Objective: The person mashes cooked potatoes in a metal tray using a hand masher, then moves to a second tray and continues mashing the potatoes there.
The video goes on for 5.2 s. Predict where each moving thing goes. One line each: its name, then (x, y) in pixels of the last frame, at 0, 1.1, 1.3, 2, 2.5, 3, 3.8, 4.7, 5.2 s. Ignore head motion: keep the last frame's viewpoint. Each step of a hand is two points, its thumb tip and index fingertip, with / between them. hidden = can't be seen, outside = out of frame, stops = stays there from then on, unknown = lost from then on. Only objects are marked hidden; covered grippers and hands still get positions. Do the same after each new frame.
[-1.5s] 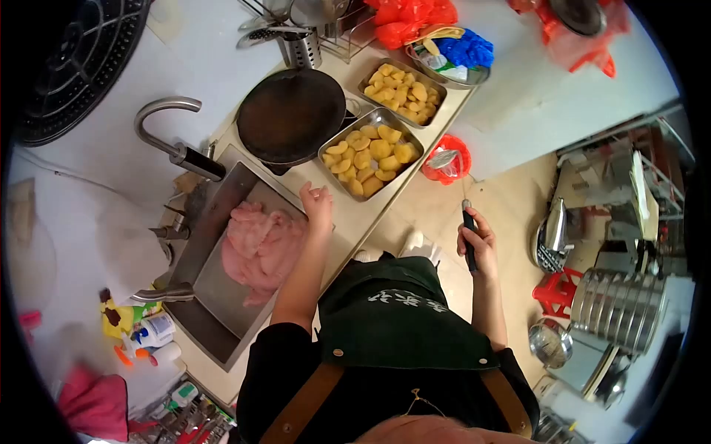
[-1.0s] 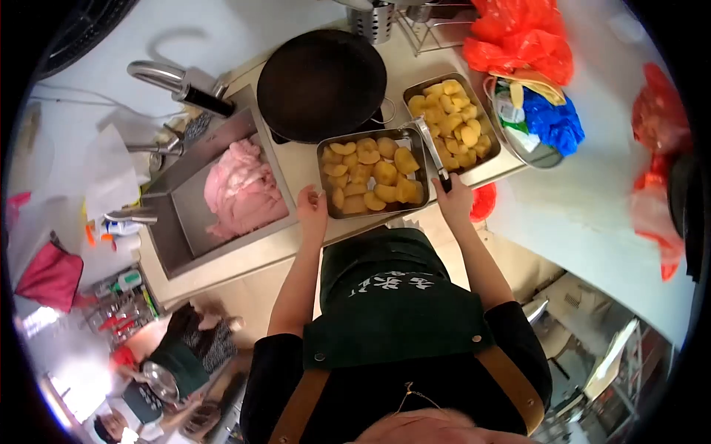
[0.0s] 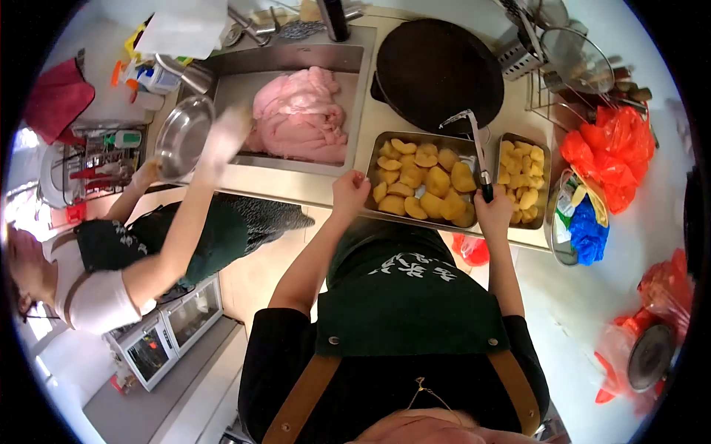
black-handled metal potato masher: (480, 153) (421, 110) (424, 98) (433, 95) (482, 180) (493, 187) (485, 228) (511, 209) (493, 199)
large metal tray of cooked potatoes: (424, 180) (384, 158) (386, 148) (380, 131) (425, 183) (441, 187) stops
left hand: (366, 179)/(363, 180) (330, 177)/(327, 178) (330, 168)/(326, 170) (326, 148)/(321, 147) (376, 185)/(371, 183) (390, 193)/(386, 191) (386, 180)/(380, 169) (389, 179)/(375, 168) (393, 182)/(382, 170)
right hand: (478, 192)/(484, 193) (434, 146)/(442, 146) (437, 136)/(446, 136) (437, 131)/(445, 132) (473, 204)/(479, 214) (491, 216)/(501, 200) (476, 243)/(490, 228) (527, 192)/(526, 201) (500, 179)/(499, 193)

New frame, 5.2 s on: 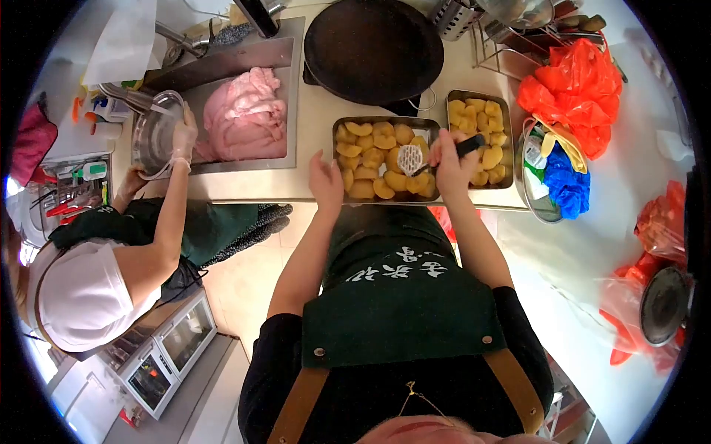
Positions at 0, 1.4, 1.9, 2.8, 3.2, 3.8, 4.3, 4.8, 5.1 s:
black-handled metal potato masher: (437, 155) (437, 136) (425, 134) (414, 116) (419, 124) (390, 115) (376, 117) (414, 128) (404, 157)
right hand: (440, 132)/(442, 147) (443, 109)/(444, 120) (425, 111)/(428, 121) (408, 93)/(414, 104) (408, 100)/(414, 114) (376, 95)/(383, 105) (359, 99)/(370, 105) (412, 95)/(420, 111) (395, 144)/(404, 154)

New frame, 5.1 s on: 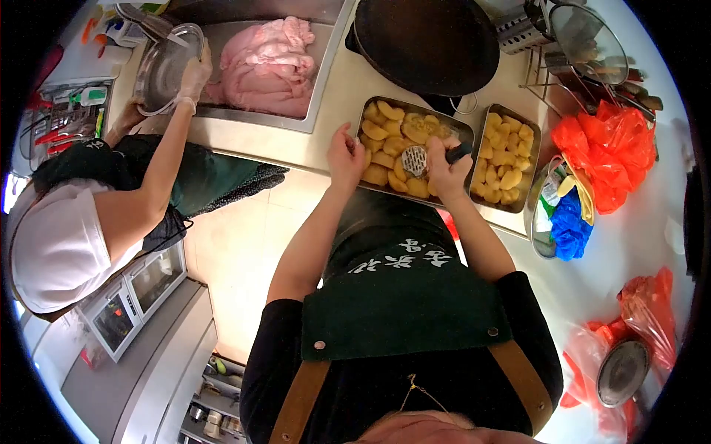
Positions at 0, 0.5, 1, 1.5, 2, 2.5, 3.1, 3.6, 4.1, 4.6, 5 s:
black-handled metal potato masher: (435, 159) (455, 134) (423, 126) (440, 119) (436, 119) (413, 131) (421, 127) (405, 108) (409, 108) (391, 104) (416, 111)
right hand: (431, 143)/(436, 156) (453, 103)/(455, 119) (414, 104)/(418, 115) (436, 92)/(439, 104) (432, 94)/(436, 105) (400, 120)/(406, 130) (411, 107)/(416, 111) (394, 85)/(403, 102) (398, 85)/(408, 100) (379, 86)/(387, 97) (403, 96)/(412, 110)

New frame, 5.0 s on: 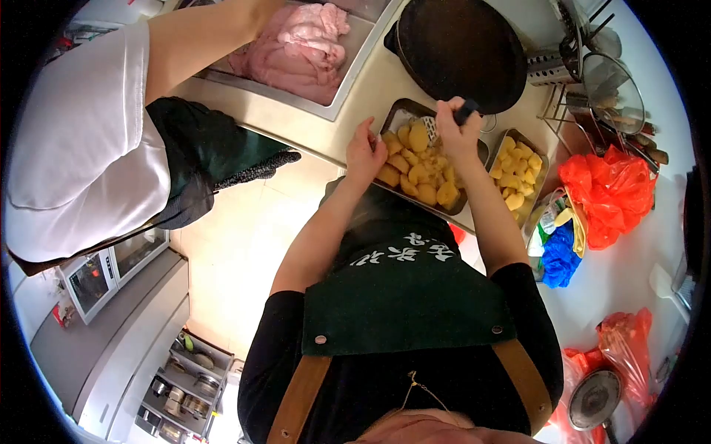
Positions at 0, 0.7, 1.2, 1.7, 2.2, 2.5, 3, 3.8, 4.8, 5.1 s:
black-handled metal potato masher: (448, 121) (425, 129) (420, 114) (416, 119) (428, 133) (408, 147) (417, 134) (421, 113) (422, 141) (429, 187)
left hand: (379, 140)/(372, 119) (378, 140)/(372, 119) (379, 140)/(371, 118) (378, 138)/(371, 119) (377, 139)/(369, 118) (377, 141)/(369, 120) (376, 141)/(367, 120) (369, 145)/(358, 126) (373, 156)/(355, 151) (378, 154)/(362, 147)
right hand: (438, 104)/(444, 119) (419, 111)/(427, 128) (413, 91)/(421, 104) (411, 95)/(415, 111) (419, 112)/(428, 130) (397, 130)/(403, 142) (408, 109)/(413, 123) (415, 88)/(419, 101) (424, 119)/(427, 137) (424, 179)/(431, 190)

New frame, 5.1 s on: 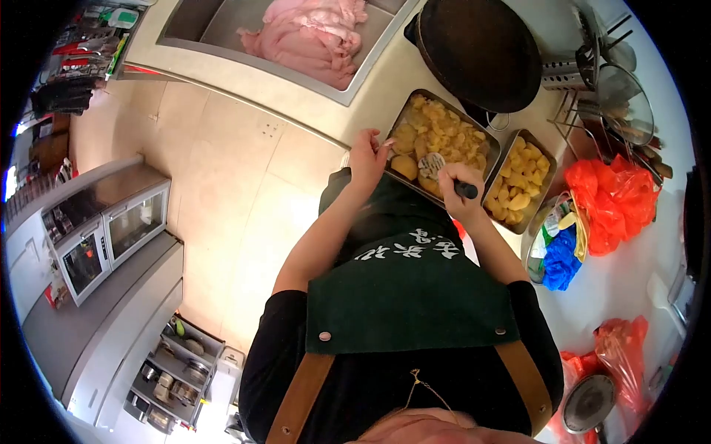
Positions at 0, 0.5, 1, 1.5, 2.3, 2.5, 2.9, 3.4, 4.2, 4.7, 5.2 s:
black-handled metal potato masher: (447, 176) (464, 153) (439, 143) (471, 135) (453, 103) (453, 104) (436, 96) (442, 120) (417, 134) (429, 129) (429, 124)
right hand: (442, 168)/(448, 179) (463, 138)/(466, 149) (436, 127)/(442, 142) (484, 109)/(487, 125) (460, 73)/(463, 88) (459, 74)/(462, 90) (434, 73)/(439, 87) (436, 101)/(443, 117) (410, 117)/(416, 131) (421, 109)/(428, 123) (422, 104)/(431, 119)

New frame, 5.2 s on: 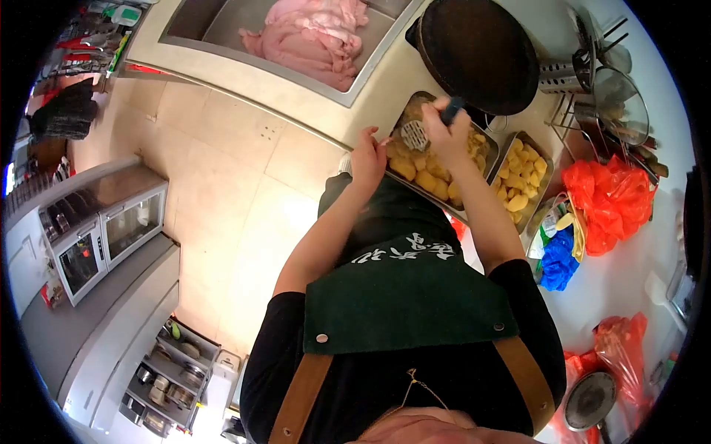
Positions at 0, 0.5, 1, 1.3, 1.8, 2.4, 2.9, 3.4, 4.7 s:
black-handled metal potato masher: (431, 124) (424, 173) (439, 146) (417, 144) (426, 145) (452, 149) (436, 149) (463, 182) (433, 158)
right hand: (424, 105)/(433, 119) (415, 171)/(424, 178) (435, 128)/(441, 138) (406, 135)/(414, 144) (419, 128)/(425, 138) (448, 136)/(454, 149) (430, 136)/(436, 148) (459, 169)/(463, 183) (427, 148)/(435, 159)

